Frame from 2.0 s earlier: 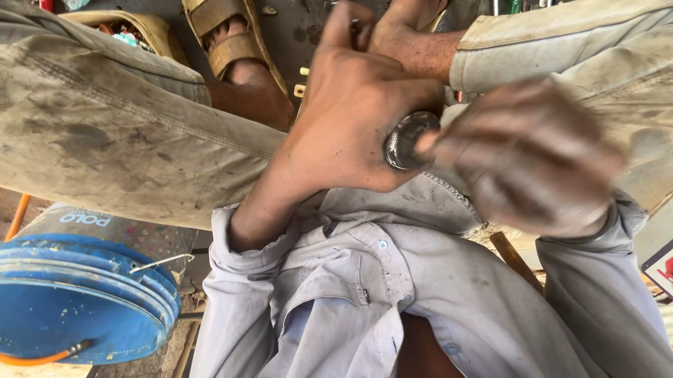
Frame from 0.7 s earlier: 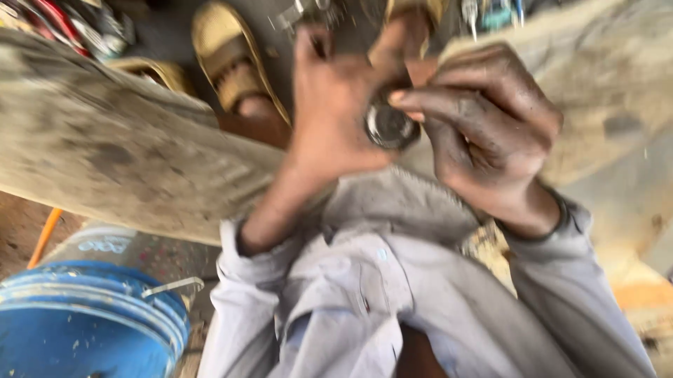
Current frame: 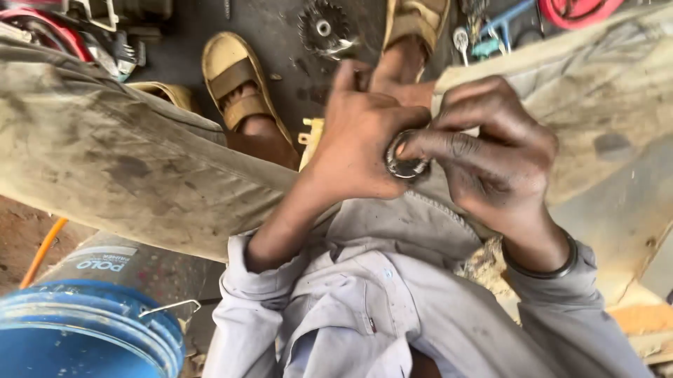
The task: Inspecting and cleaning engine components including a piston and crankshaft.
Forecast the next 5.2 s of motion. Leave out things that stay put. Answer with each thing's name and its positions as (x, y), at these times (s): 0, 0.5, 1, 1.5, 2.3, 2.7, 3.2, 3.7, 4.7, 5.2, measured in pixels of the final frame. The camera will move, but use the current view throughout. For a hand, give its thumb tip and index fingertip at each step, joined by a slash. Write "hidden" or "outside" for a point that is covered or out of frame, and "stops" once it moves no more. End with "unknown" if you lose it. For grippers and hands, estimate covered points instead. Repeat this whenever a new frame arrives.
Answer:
piston and crankshaft assembly: (405, 154) (394, 141) (366, 103) (376, 98) (383, 98) (369, 71) (379, 92) (388, 103) (389, 111) (387, 111)
left hand: (407, 167)/(439, 88) (408, 163)/(432, 97) (402, 128)/(382, 85) (415, 104)/(383, 67) (401, 94)/(370, 44) (419, 72)/(362, 26) (418, 80)/(366, 30) (416, 101)/(385, 34) (421, 114)/(402, 85) (424, 115)/(402, 75)
right hand: (421, 141)/(409, 139) (409, 157)/(401, 152) (465, 105)/(458, 101) (425, 111)/(410, 100) (439, 94)/(426, 75) (420, 100)/(406, 82) (428, 112)/(420, 99) (436, 109)/(422, 101) (422, 121)/(411, 112) (426, 134)/(411, 123)

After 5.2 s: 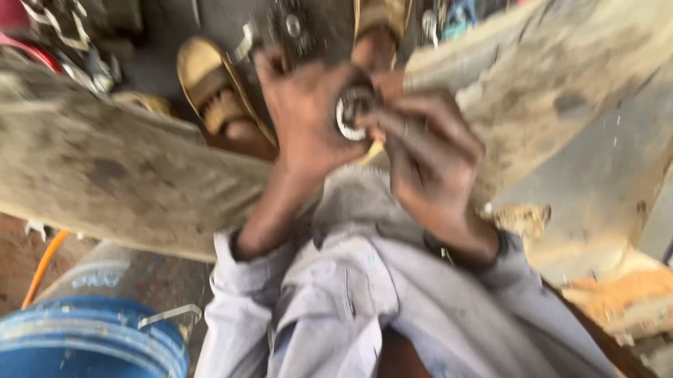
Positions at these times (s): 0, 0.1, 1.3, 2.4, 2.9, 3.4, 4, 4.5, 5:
piston and crankshaft assembly: (354, 112) (361, 126) (372, 120) (369, 129) (375, 135) (374, 126) (381, 136) (390, 150) (382, 130)
small purple-handled scraper blade: hidden hidden (381, 114) (370, 116) (376, 120) (375, 123) (386, 133) (442, 78) (384, 128)
left hand: (387, 113)/(364, 81) (389, 122)/(366, 69) (392, 115)/(374, 77) (398, 107)/(366, 93) (396, 107)/(367, 103) (397, 115)/(365, 99) (408, 117)/(371, 104) (413, 138)/(374, 112) (408, 115)/(372, 92)
right hand: (385, 125)/(368, 114) (396, 113)/(380, 100) (396, 119)/(398, 107) (376, 112)/(384, 104) (382, 116)/(388, 106) (383, 124)/(392, 112) (389, 124)/(396, 115) (395, 142)/(395, 130) (392, 130)/(401, 121)

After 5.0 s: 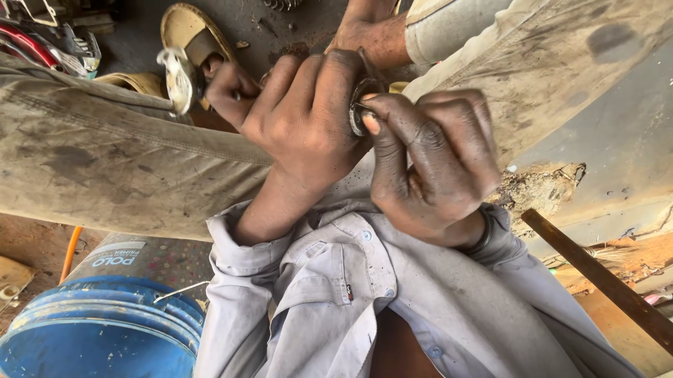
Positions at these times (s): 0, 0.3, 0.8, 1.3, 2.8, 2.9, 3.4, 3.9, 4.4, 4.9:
piston and crankshaft assembly: (362, 106) (363, 93) (358, 105) (349, 103) (360, 114) (360, 126) (360, 129) (358, 126) (342, 122) (342, 141)
small purple-handled scraper blade: (360, 106) (356, 105) (372, 95) (360, 93) hidden hidden hidden hidden hidden (461, 130)
left hand: (391, 85)/(346, 56) (352, 70)/(334, 49) (381, 82)/(337, 52) (368, 85)/(334, 58) (396, 121)/(347, 69) (388, 112)/(339, 67) (322, 68)/(323, 53) (320, 66)/(324, 71) (362, 89)/(317, 75) (386, 99)/(354, 102)
right hand: (372, 107)/(380, 96) (372, 109)/(375, 97) (376, 95)/(389, 83) (376, 99)/(384, 87) (406, 123)/(394, 120) (403, 125)/(394, 123) (397, 117)/(389, 106) (400, 111)/(393, 106) (462, 90)/(476, 84) (481, 116)/(497, 110)

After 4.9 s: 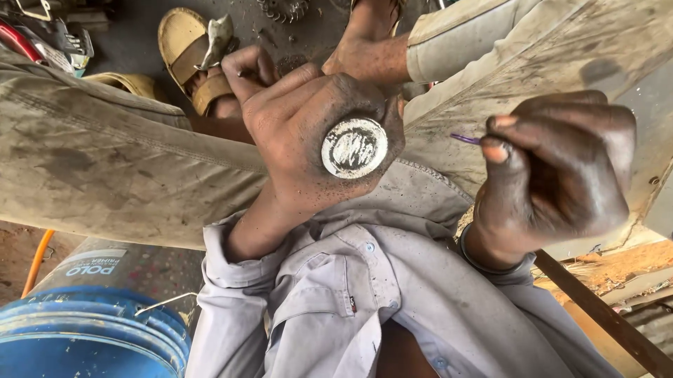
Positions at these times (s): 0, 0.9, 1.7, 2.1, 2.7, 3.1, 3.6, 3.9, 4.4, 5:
piston and crankshaft assembly: (353, 147) (366, 154) (380, 141) (376, 133) (373, 146) (371, 144) (368, 149) (368, 140) (363, 143) (377, 117)
small purple-handled scraper blade: (470, 140) (419, 162) (399, 174) (394, 168) (403, 146) (390, 158) (392, 153) (370, 160) hidden hidden
left hand: (399, 107)/(368, 108) (408, 122)/(377, 107) (362, 72)/(363, 81) (344, 64)/(352, 80) (360, 77)/(354, 89) (385, 91)/(360, 85) (385, 101)/(354, 87) (384, 112)/(365, 88) (396, 131)/(363, 102) (375, 118)/(355, 90)
right hand: (490, 126)/(506, 121) (435, 163)/(436, 157) (427, 172)/(419, 164) (422, 170)/(418, 163) (425, 139)/(427, 132) (404, 146)/(404, 146) (403, 136)/(408, 134) (383, 152)/(393, 150) (363, 134)/(366, 115) (362, 143)/(381, 117)

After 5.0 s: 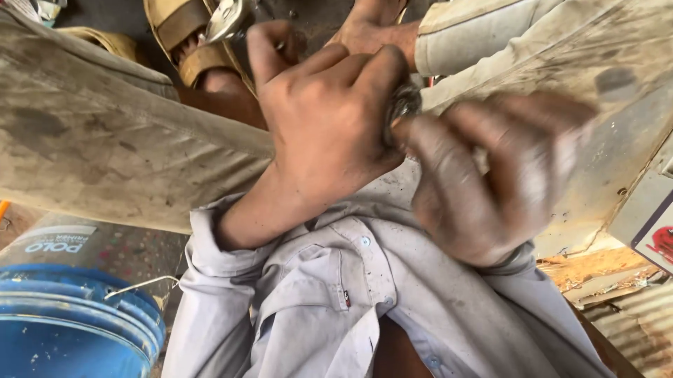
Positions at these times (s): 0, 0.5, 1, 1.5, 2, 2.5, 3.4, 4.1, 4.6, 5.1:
piston and crankshaft assembly: (402, 109) (392, 122) (407, 100) (395, 114) (401, 127) (402, 146) (420, 159) (421, 170) (417, 160) (417, 159)
small purple-handled scraper blade: hidden hidden hidden hidden (562, 132) (427, 148) (440, 133) (435, 146) (439, 136) (441, 153)
left hand: (398, 110)/(384, 76) (405, 115)/(386, 86) (380, 95)/(379, 77) (400, 104)/(384, 82) (416, 130)/(392, 95) (431, 134)/(412, 113) (429, 112)/(420, 101) (416, 123)/(416, 109) (417, 111)/(413, 102) (436, 124)/(410, 109)
right hand: (391, 138)/(416, 111) (408, 119)/(418, 93) (404, 139)/(421, 123) (390, 169)/(389, 159) (441, 171)/(449, 146) (440, 147)/(458, 138) (449, 125)/(466, 117) (448, 131)/(462, 131) (453, 127)/(464, 129) (462, 139)/(464, 143)

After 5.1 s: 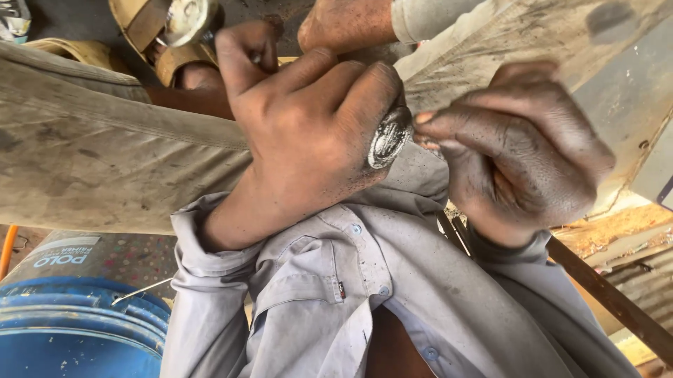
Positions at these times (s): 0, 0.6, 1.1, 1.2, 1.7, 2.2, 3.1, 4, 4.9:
piston and crankshaft assembly: (389, 139) (386, 156) (394, 158) (389, 159) (399, 152) (390, 139) (412, 134) (397, 132) (398, 134)
small purple-handled scraper blade: (412, 130) (451, 74) (462, 68) (468, 76) (444, 112) (423, 142) (410, 166) (400, 148) (406, 142)
left hand: (406, 100)/(377, 86) (387, 163)/(394, 112) (394, 166)/(391, 130) (386, 165)/(393, 130) (378, 123)/(368, 120) (337, 85)/(352, 94) (354, 86)/(390, 51) (347, 56)/(365, 79) (361, 39)/(369, 60)
right hand: (433, 113)/(434, 117) (434, 137)/(431, 139) (422, 137)/(427, 121) (442, 125)/(443, 131) (424, 154)/(432, 151) (442, 139)/(449, 145) (427, 158)/(437, 164) (412, 150)/(425, 144) (414, 148)/(431, 141)

